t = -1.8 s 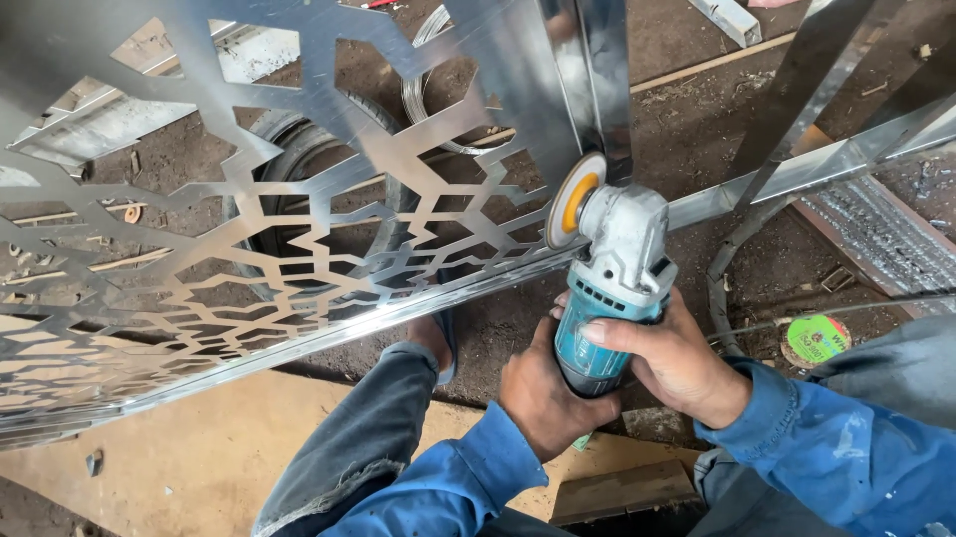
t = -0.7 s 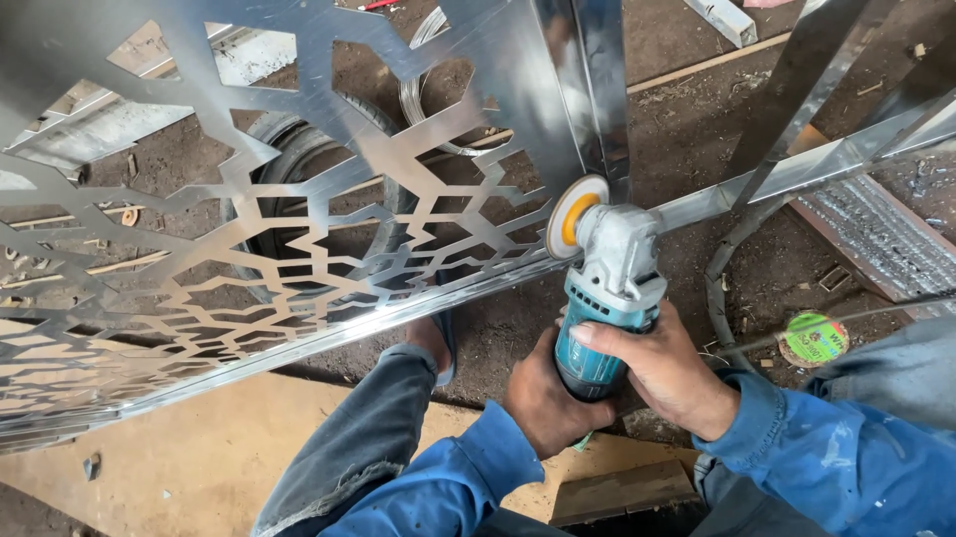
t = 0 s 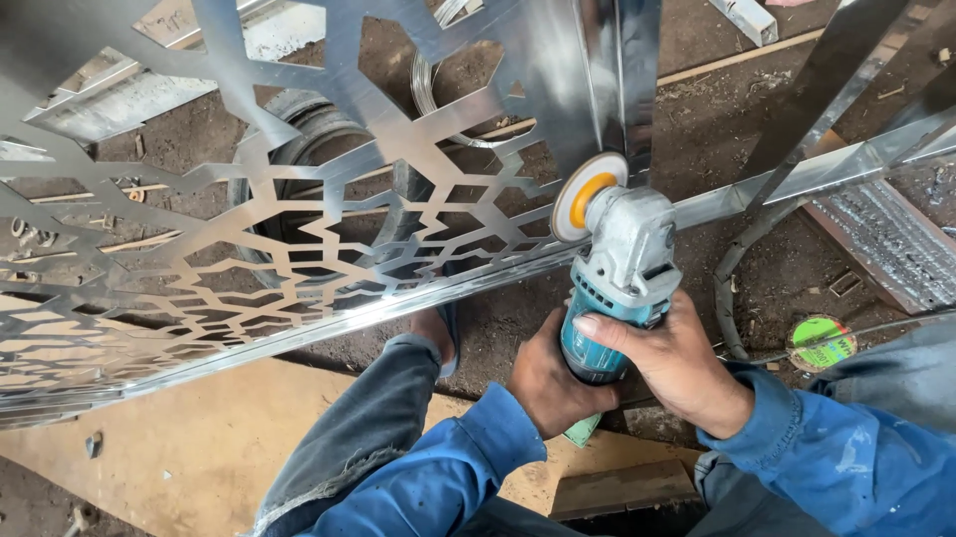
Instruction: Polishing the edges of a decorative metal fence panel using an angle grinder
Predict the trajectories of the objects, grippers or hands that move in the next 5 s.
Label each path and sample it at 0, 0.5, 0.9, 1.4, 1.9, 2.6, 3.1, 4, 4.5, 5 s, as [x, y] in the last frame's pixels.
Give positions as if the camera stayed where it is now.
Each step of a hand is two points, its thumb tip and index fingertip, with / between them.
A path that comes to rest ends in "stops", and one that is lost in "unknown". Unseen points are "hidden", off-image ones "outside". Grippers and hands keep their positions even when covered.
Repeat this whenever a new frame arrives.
teal angle grinder with polishing disc: [620, 283] [619, 280] [620, 284] [623, 292] [620, 291] [619, 285] [615, 284] [613, 284] [624, 297] [695, 339]
left hand: [631, 386]/[593, 325] [632, 385]/[597, 327] [634, 392]/[605, 333] [627, 401]/[599, 338] [635, 398]/[599, 330] [638, 389]/[595, 331] [644, 380]/[599, 323] [639, 392]/[595, 334] [639, 414]/[602, 351] [717, 465]/[657, 388]
right hand: [571, 320]/[585, 274] [560, 318]/[585, 265] [569, 319]/[591, 268] [577, 324]/[592, 278] [574, 327]/[589, 280] [565, 324]/[583, 267] [564, 328]/[582, 268] [572, 328]/[584, 272] [568, 322]/[586, 288] [622, 370]/[656, 342]

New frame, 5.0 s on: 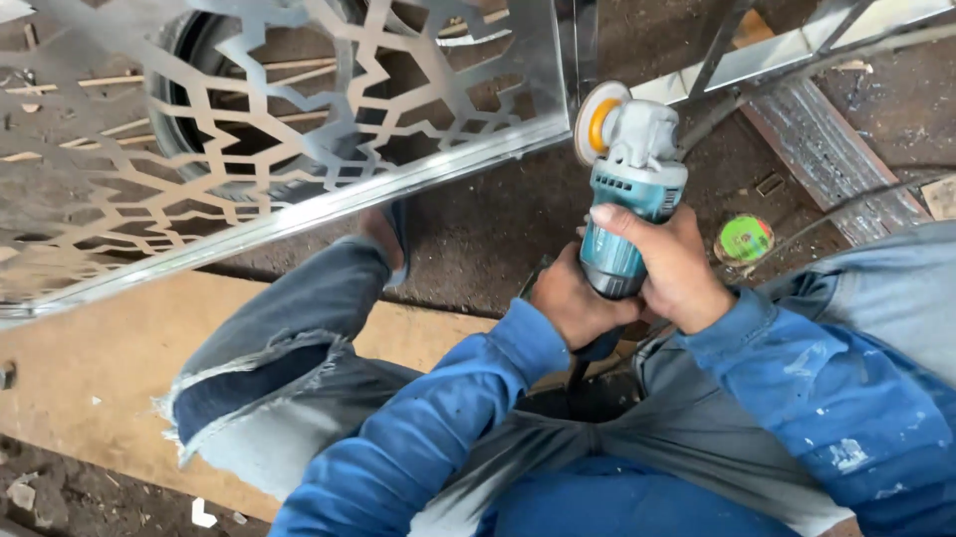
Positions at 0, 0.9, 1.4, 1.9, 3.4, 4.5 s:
teal angle grinder with polishing disc: [632, 191] [648, 245] [630, 258] [624, 268] [648, 235] [559, 181]
green polishing compound bar: hidden [546, 284] [490, 188] [515, 198] [483, 294] [482, 228]
left hand: [644, 309]/[596, 256] [556, 318]/[517, 279] [449, 213]/[449, 180] [497, 254]/[477, 183] [495, 317]/[453, 291] [508, 231]/[551, 244]
right hand: [562, 211]/[597, 198] [617, 255]/[631, 228] [599, 271]/[606, 251] [581, 285]/[601, 257] [613, 243]/[621, 227] [532, 193]/[530, 158]

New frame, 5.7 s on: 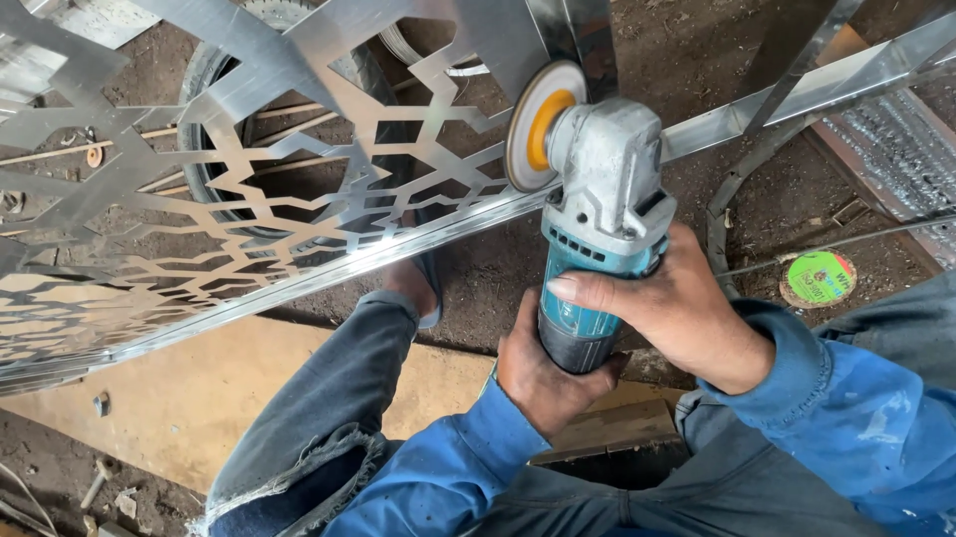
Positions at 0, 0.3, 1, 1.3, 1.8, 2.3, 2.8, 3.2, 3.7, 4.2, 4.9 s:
left hand: [620, 359]/[568, 306] [621, 353]/[570, 305] [622, 355]/[576, 306] [618, 352]/[572, 303] [616, 353]/[578, 295] [614, 349]/[576, 296] [614, 350]/[579, 293] [613, 355]/[583, 294] [614, 352]/[586, 283] stops

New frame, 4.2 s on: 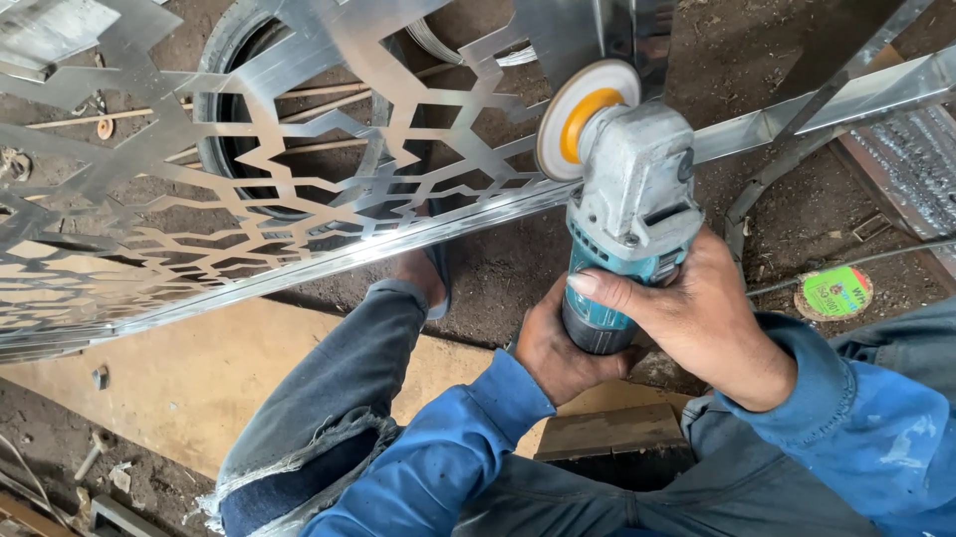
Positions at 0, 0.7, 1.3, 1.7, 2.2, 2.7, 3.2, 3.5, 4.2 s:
left hand: [635, 354]/[608, 286] [637, 356]/[608, 281] [629, 350]/[601, 278] [642, 361]/[611, 291] [635, 362]/[612, 292] [640, 354]/[599, 296] [638, 367]/[592, 307] [638, 365]/[585, 296] [633, 362]/[584, 301]
right hand: [582, 281]/[594, 226] [584, 279]/[593, 235] [578, 282]/[594, 227] [589, 281]/[596, 233] [583, 283]/[589, 239] [591, 280]/[597, 232] [605, 285]/[605, 237] stops

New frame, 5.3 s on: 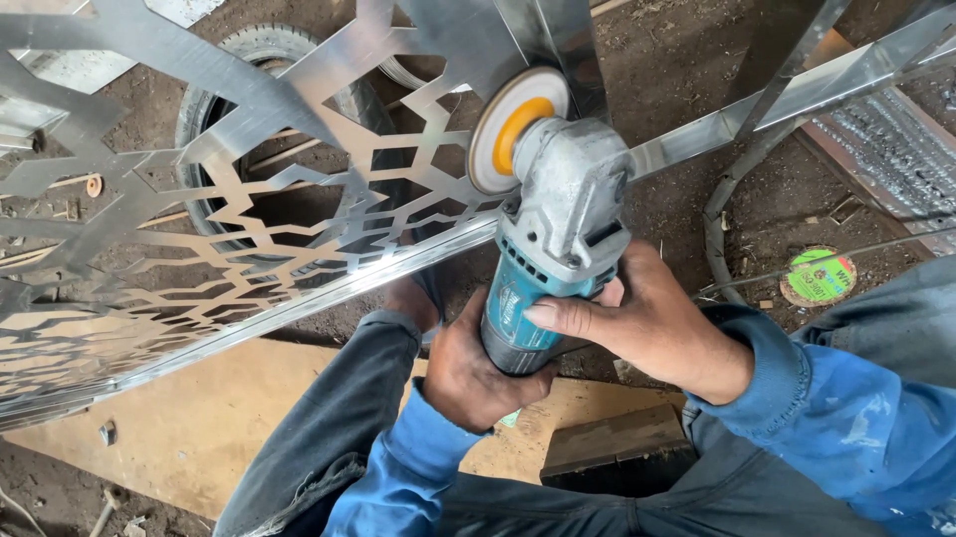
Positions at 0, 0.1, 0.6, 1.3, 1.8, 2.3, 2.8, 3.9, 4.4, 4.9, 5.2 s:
teal angle grinder with polishing disc: [551, 251] [551, 251] [553, 257] [551, 249] [549, 249] [557, 256] [558, 248] [619, 231] [623, 229] [630, 232] [617, 242]
left hand: [553, 367]/[515, 295] [549, 368]/[511, 298] [538, 375]/[514, 309] [541, 371]/[515, 306] [543, 377]/[512, 304] [545, 382]/[519, 308] [543, 383]/[528, 298] [635, 367]/[609, 286] [641, 364]/[611, 280] [656, 369]/[618, 302] [642, 383]/[606, 320]
right hand: [532, 310]/[520, 266] [527, 310]/[518, 261] [526, 306]/[513, 263] [521, 307]/[515, 264] [517, 312]/[508, 262] [526, 304]/[526, 266] [522, 308]/[524, 270] [566, 304]/[573, 252] [569, 302]/[582, 234] [584, 301]/[590, 279] [580, 305]/[585, 288]

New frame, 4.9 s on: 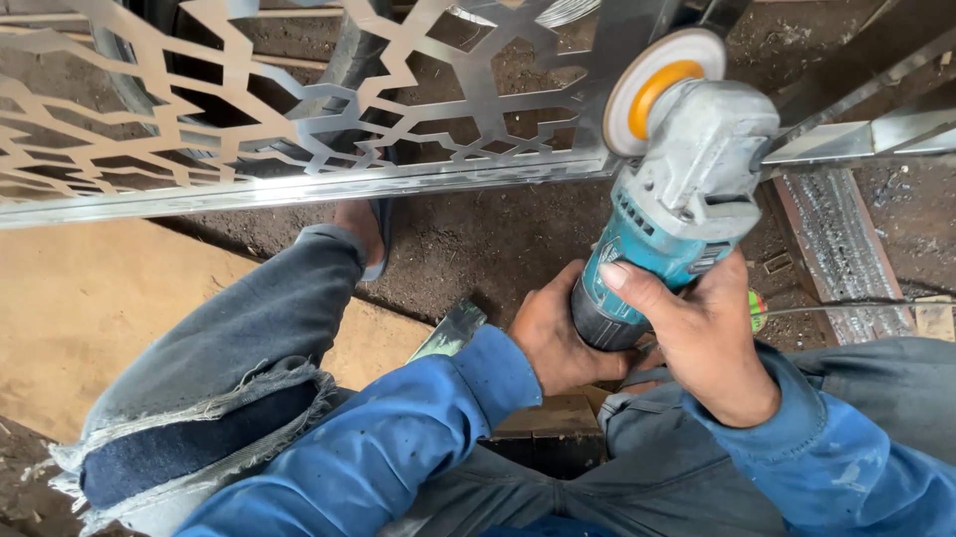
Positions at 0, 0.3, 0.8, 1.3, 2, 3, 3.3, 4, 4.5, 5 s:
teal angle grinder with polishing disc: [672, 212] [654, 219] [655, 210] [659, 199] [657, 205] [650, 217] [649, 220] [649, 218] [630, 271] [647, 299]
left hand: [651, 354]/[616, 283] [630, 365]/[600, 298] [626, 356]/[593, 286] [631, 354]/[598, 279] [636, 354]/[600, 285] [632, 352]/[596, 288] [622, 358]/[595, 289] [628, 357]/[596, 284] [626, 404]/[596, 332] [610, 416]/[581, 349]
right hand: [610, 268]/[620, 247] [601, 271]/[609, 255] [594, 268]/[604, 231] [597, 265]/[621, 195] [596, 263]/[619, 202] [597, 268]/[611, 216] [598, 268]/[611, 212] [599, 266]/[613, 207] [571, 284]/[601, 255] [600, 300]/[618, 290]

